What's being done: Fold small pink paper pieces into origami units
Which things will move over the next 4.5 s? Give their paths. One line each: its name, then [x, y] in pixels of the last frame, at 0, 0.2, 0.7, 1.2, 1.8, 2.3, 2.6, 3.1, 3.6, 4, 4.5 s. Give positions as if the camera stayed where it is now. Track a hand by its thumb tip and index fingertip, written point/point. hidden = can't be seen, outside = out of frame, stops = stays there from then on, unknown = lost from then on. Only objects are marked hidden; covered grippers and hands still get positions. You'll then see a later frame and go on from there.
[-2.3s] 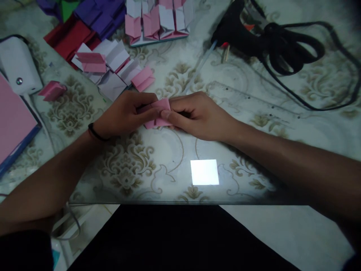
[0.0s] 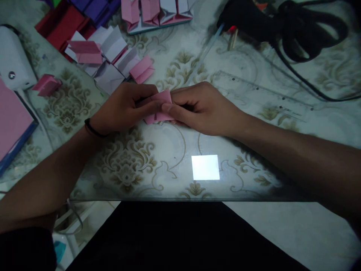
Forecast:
left hand: [169, 105]/[151, 111] [171, 105]/[150, 111] [171, 104]/[141, 110] [167, 102]/[141, 111] [170, 106]/[146, 111] [161, 105]/[142, 112] [160, 105]/[143, 114] [159, 105]/[147, 115] [159, 105]/[144, 114] stops
right hand: [157, 110]/[181, 120] [158, 111]/[182, 121] [158, 112]/[181, 121] [158, 112]/[181, 121] [159, 112]/[183, 120] [155, 111]/[179, 121] [153, 111]/[180, 120] [153, 111]/[178, 121] [155, 111]/[173, 122] [155, 110]/[178, 121] [156, 111]/[178, 121]

